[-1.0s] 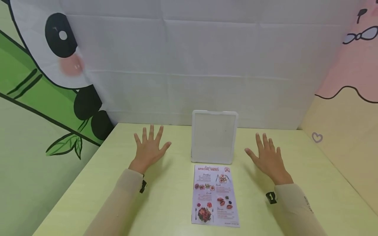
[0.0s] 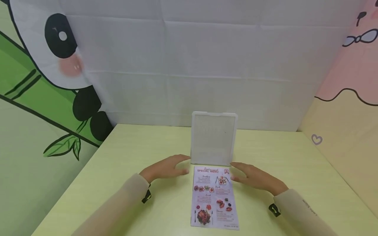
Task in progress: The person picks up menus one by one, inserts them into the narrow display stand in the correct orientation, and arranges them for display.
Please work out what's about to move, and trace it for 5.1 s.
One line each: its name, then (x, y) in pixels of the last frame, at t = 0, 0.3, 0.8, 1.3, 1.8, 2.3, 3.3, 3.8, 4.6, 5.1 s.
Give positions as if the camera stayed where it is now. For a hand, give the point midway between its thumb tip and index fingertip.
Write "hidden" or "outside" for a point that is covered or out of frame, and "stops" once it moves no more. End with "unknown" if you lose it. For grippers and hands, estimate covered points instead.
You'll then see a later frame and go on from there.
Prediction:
printed special menu sheet: (214, 195) (214, 195) (214, 195) (213, 196) (214, 196) (214, 195) (212, 190) (212, 186) (213, 173) (213, 161)
left hand: (184, 163) (191, 173) (194, 176) (194, 177) (194, 177) (194, 179) (192, 176) (191, 172) (194, 160) (192, 151)
right hand: (226, 169) (222, 175) (220, 177) (220, 177) (220, 177) (219, 177) (219, 177) (218, 174) (221, 162) (222, 155)

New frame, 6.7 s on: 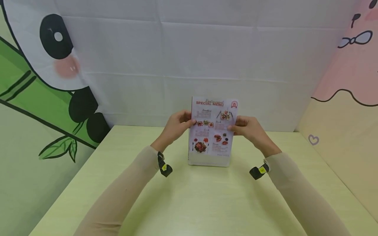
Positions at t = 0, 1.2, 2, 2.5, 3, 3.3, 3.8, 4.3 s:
printed special menu sheet: (213, 128) (214, 109) (214, 102) (214, 95) (215, 90) stops
left hand: (190, 119) (190, 100) (189, 96) (188, 90) (189, 85) stops
right hand: (222, 125) (225, 108) (226, 101) (226, 94) (227, 88) (228, 87) stops

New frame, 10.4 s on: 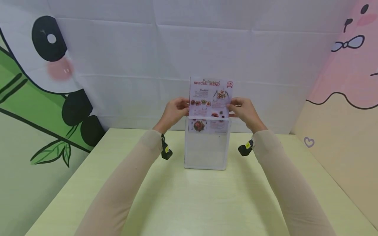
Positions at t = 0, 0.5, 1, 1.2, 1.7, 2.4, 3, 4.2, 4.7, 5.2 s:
printed special menu sheet: (210, 107) (210, 109) (210, 110) (210, 111) (210, 111) (210, 112) (209, 114) (209, 116) stops

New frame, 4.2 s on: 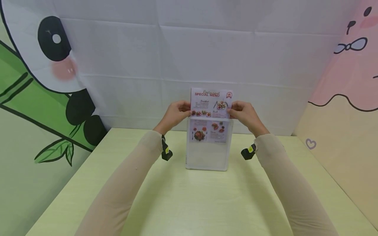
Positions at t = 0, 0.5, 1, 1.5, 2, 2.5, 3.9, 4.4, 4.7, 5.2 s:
printed special menu sheet: (211, 117) (211, 118) (211, 119) (210, 120) (210, 121) (210, 121) (209, 124) (210, 125) stops

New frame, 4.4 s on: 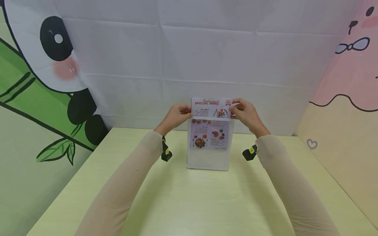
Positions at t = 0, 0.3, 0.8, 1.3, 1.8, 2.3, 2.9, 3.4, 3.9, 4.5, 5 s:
printed special menu sheet: (210, 125) (210, 125) (211, 127) (211, 127) (211, 130) (210, 130) (211, 131) (211, 132) (211, 134) stops
right hand: (224, 106) (225, 107) (225, 110) (225, 106) (224, 109) (224, 107) (224, 108) (224, 109) (225, 110) (224, 112) (224, 114)

